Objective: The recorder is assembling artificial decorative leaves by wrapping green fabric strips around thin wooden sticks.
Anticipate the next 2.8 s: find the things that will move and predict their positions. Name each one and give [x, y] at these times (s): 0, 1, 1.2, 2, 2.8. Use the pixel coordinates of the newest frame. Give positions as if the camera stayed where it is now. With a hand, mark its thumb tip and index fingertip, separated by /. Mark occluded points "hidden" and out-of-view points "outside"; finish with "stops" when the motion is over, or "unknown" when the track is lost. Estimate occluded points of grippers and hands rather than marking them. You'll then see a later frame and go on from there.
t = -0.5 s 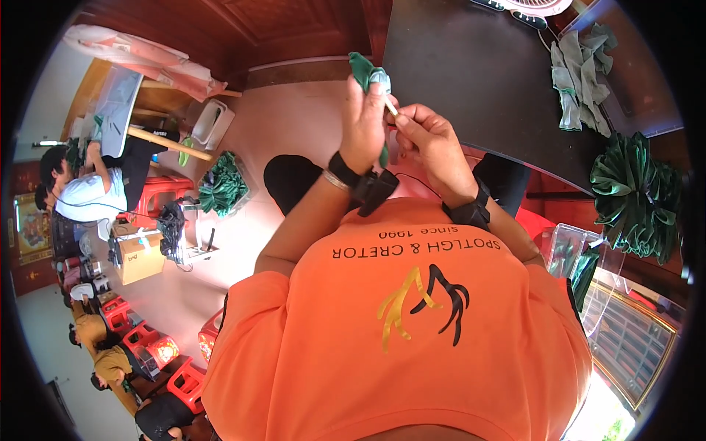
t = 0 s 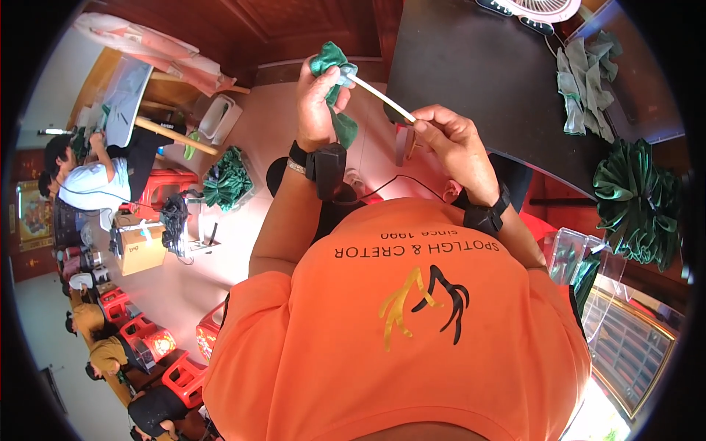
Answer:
green fabric strip: [334, 75] [376, 84] [381, 87] [379, 98] [386, 93]
thin wooden stick: [384, 99] [398, 108] [403, 107] [402, 123] [409, 116]
left hand: [325, 65]/[337, 57] [383, 96]/[392, 93] [337, 82]/[343, 62] [343, 79]/[354, 66] [349, 74]/[361, 63]
right hand: [419, 121]/[411, 124] [409, 116]/[402, 121] [412, 116]/[405, 117] [415, 128]/[402, 141] [418, 123]/[406, 137]

